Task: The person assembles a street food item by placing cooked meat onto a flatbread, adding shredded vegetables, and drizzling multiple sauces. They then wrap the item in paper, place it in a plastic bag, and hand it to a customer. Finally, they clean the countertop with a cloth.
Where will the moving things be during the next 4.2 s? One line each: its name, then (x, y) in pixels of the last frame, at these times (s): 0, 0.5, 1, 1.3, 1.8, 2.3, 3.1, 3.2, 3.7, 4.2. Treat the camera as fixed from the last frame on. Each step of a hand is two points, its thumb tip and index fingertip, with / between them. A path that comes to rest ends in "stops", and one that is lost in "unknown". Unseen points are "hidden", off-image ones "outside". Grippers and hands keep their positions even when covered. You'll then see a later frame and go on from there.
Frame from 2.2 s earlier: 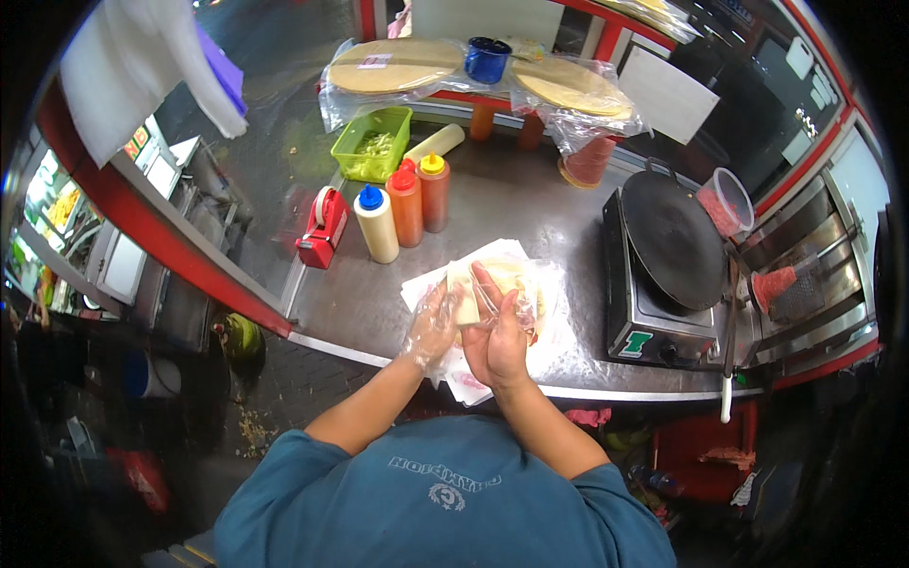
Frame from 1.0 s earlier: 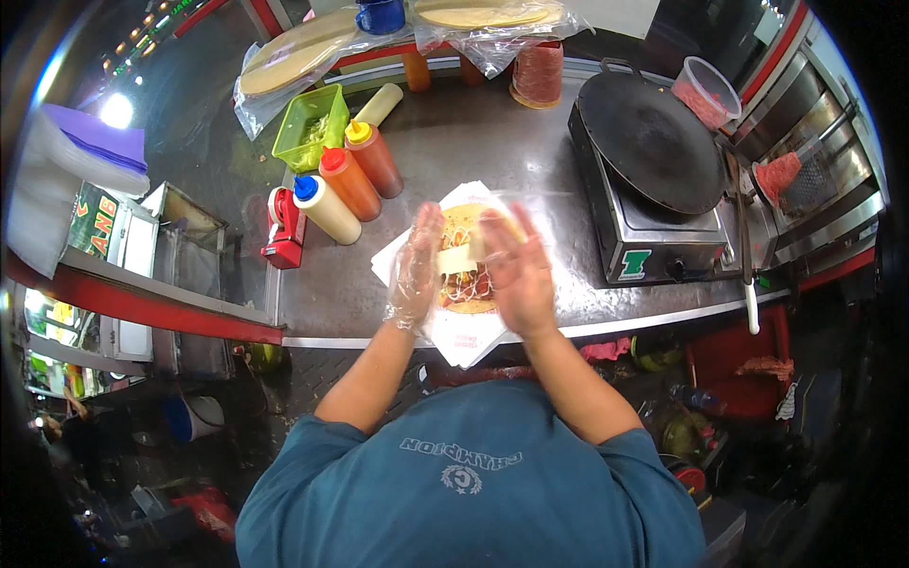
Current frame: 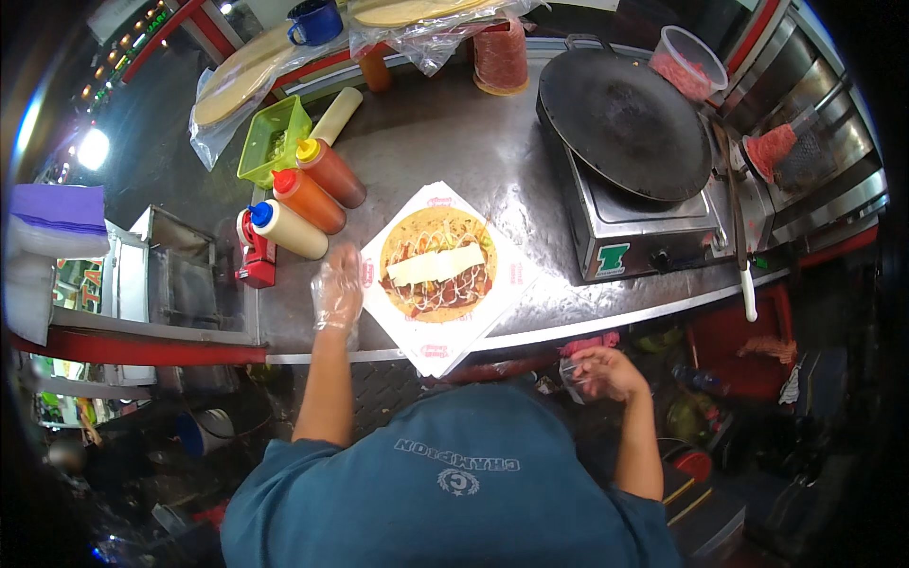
filled flatbread kebab: (438, 266) (438, 266) (435, 271) (437, 261) (418, 272) (440, 253) (434, 306) (431, 308) (412, 304) (425, 280)
left hand: (360, 254)/(358, 244) (397, 281)/(395, 275) (406, 296)/(416, 278) (416, 276)/(412, 268) (435, 282)/(434, 269) (445, 266)/(443, 239) (443, 318)/(451, 293) (442, 322)/(453, 297) (441, 301)/(440, 284) (440, 272)/(433, 247)
right hand: (584, 363)/(575, 357) (535, 388)/(528, 375) (448, 162)/(447, 168) (447, 178)/(454, 177) (448, 242)/(455, 236) (437, 322)/(428, 303) (451, 361)/(439, 348) (453, 357)/(440, 347) (448, 284)/(450, 281) (459, 267)/(453, 254)

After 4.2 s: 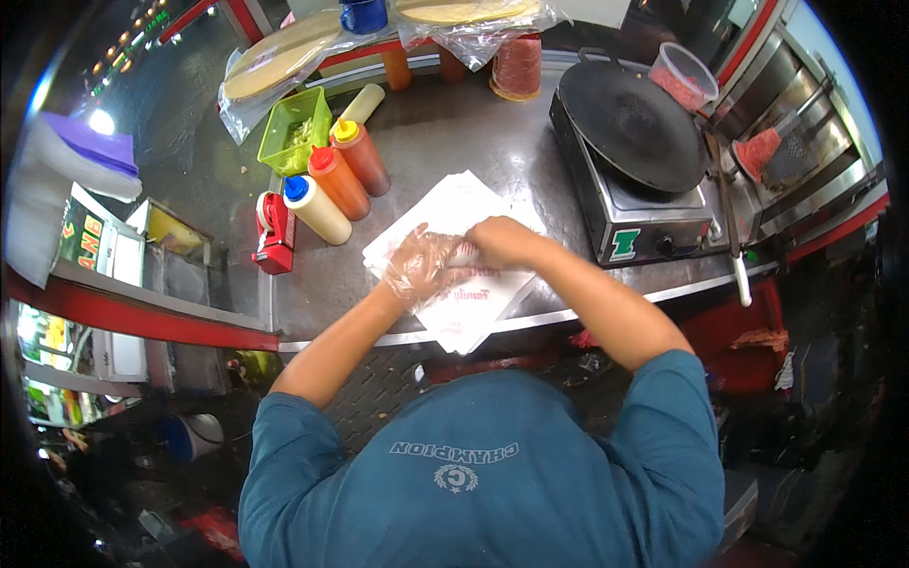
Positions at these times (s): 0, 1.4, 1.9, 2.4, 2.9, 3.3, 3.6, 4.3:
filled flatbread kebab: (462, 256) (447, 279) (453, 259) (460, 247) (470, 237) (479, 241) (476, 242) (458, 260)
printed wrapping paper sheet: (462, 251) (447, 273) (452, 256) (459, 247) (468, 234) (473, 242) (469, 243) (459, 253)
stack of printed papers: (457, 270) (453, 289) (462, 286) (460, 283) stops
left hand: (461, 258)/(455, 234) (425, 294)/(428, 273) (429, 265)/(418, 245) (452, 267)/(441, 240) (458, 277)/(450, 251) (448, 276)/(443, 250) (451, 271)/(446, 247) (451, 281)/(436, 258)
right hand: (480, 254)/(473, 242) (481, 281)/(478, 267) (489, 247)/(488, 235) (476, 249)/(467, 231) (413, 266)/(402, 255) (335, 300)/(325, 290) (319, 314)/(308, 304) (451, 234)/(445, 208)

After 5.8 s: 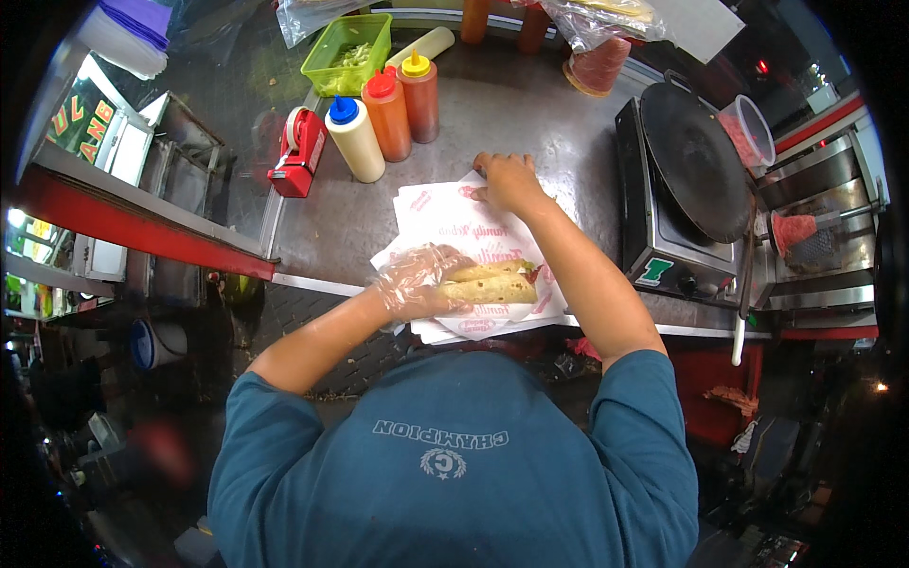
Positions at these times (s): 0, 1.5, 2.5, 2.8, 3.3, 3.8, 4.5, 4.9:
filled flatbread kebab: (486, 284) (475, 274) (453, 270) (454, 258) (450, 274) (452, 271) (457, 249) (459, 229)
printed wrapping paper sheet: (480, 256) (472, 257) (457, 258) (453, 250) (448, 263) (451, 267) (457, 247) (459, 229)
left hand: (464, 305)/(467, 265) (465, 280)/(449, 276) (439, 280)/(433, 260) (391, 267)/(392, 268) (396, 283)/(388, 271) (424, 282)/(423, 264) (427, 255)/(420, 239) (459, 249)/(460, 228)
right hand: (476, 195)/(479, 168) (493, 267)/(488, 253) (486, 279)/(483, 270) (478, 268)/(476, 261) (472, 285)/(470, 278) (475, 280)/(474, 260) (488, 261)/(478, 242) (451, 214)/(443, 190)

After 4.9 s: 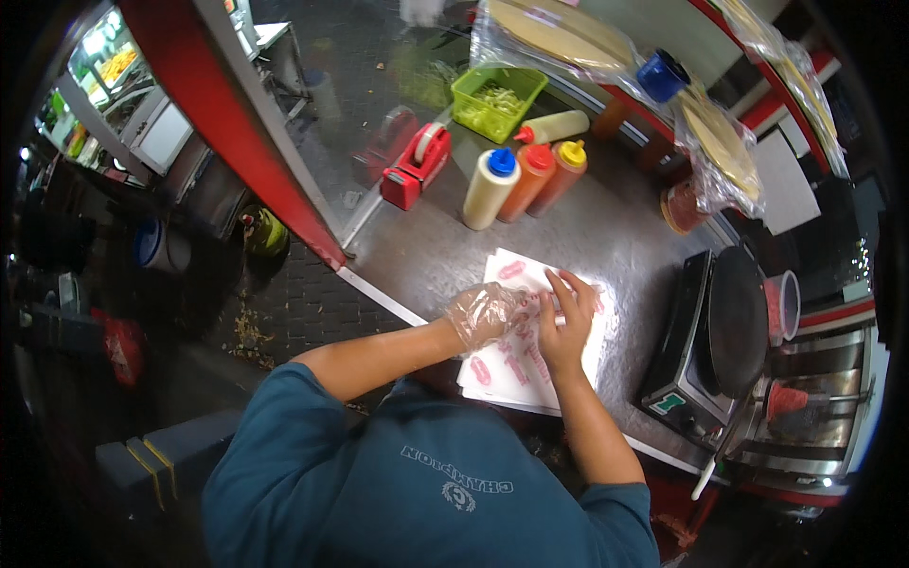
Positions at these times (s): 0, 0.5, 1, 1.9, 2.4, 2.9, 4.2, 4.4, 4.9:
filled flatbread kebab: (531, 305) (540, 308) (535, 316) (562, 329) hidden hidden hidden hidden hidden
printed wrapping paper sheet: (531, 305) (539, 308) (537, 316) (570, 334) (588, 284) (551, 309) (553, 302) stops
red tape dispenser: (415, 166) (415, 166) (415, 166) (415, 166) (415, 166) (415, 166) (415, 166) (406, 220) (405, 218)
left hand: (519, 321)/(525, 301) (497, 326)/(512, 307) (501, 328)/(520, 302) (562, 355)/(580, 314) (590, 247)/(589, 245) (517, 351)/(517, 342) (523, 340)/(520, 325) (519, 343)/(530, 314) (522, 346)/(532, 318)
right hand: (536, 293)/(539, 269) (385, 194)/(388, 198) (545, 319)/(543, 336) (525, 352)/(541, 305) (614, 265)/(645, 251) (550, 357)/(573, 345) (423, 247)/(427, 243) (421, 188)/(422, 181) (431, 163)/(435, 163)

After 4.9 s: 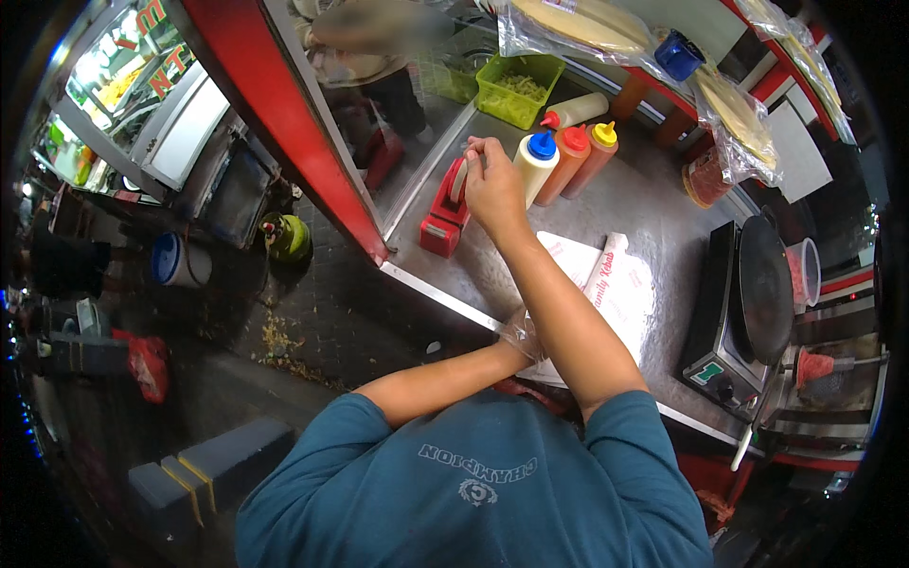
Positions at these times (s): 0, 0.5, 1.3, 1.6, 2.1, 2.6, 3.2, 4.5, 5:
left hand: (565, 329)/(572, 300) (575, 325)/(567, 321) (558, 321)/(555, 309) (565, 320)/(564, 313) (557, 311)/(546, 312) (538, 390)/(553, 380) (448, 405)/(477, 392) unknown
right hand: (470, 153)/(473, 152) (414, 250)/(415, 253) (464, 269)/(469, 270) (574, 312)/(591, 306) (601, 297)/(612, 292) (566, 392)/(577, 383) outside unknown

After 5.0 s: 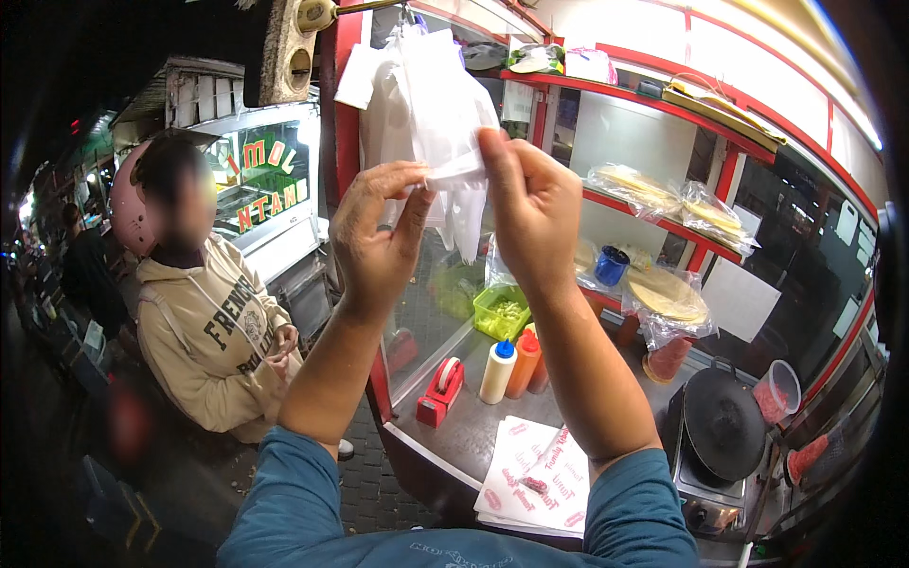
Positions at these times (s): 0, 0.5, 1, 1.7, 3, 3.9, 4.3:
printed wrapping paper sheet: (550, 459) (550, 459) (550, 459) (550, 459) (550, 459) (602, 484) (581, 457)
translucent plastic carrier bag: (449, 128) (457, 339) (525, 534) (549, 464) (495, 481) (592, 429) (575, 440)
left hand: (421, 185)/(413, 169) (481, 427)/(487, 391) (486, 539)/(486, 520) (462, 465)/(472, 454) (479, 493)/(484, 474) (568, 437)/(588, 413) (542, 469)/(543, 445)
right hand: (477, 142)/(483, 177) (493, 410)/(501, 396) (570, 518)/(563, 501) (623, 458)/(615, 449) (510, 503)/(518, 496) (592, 502)/(635, 455) (566, 475)/(593, 452)

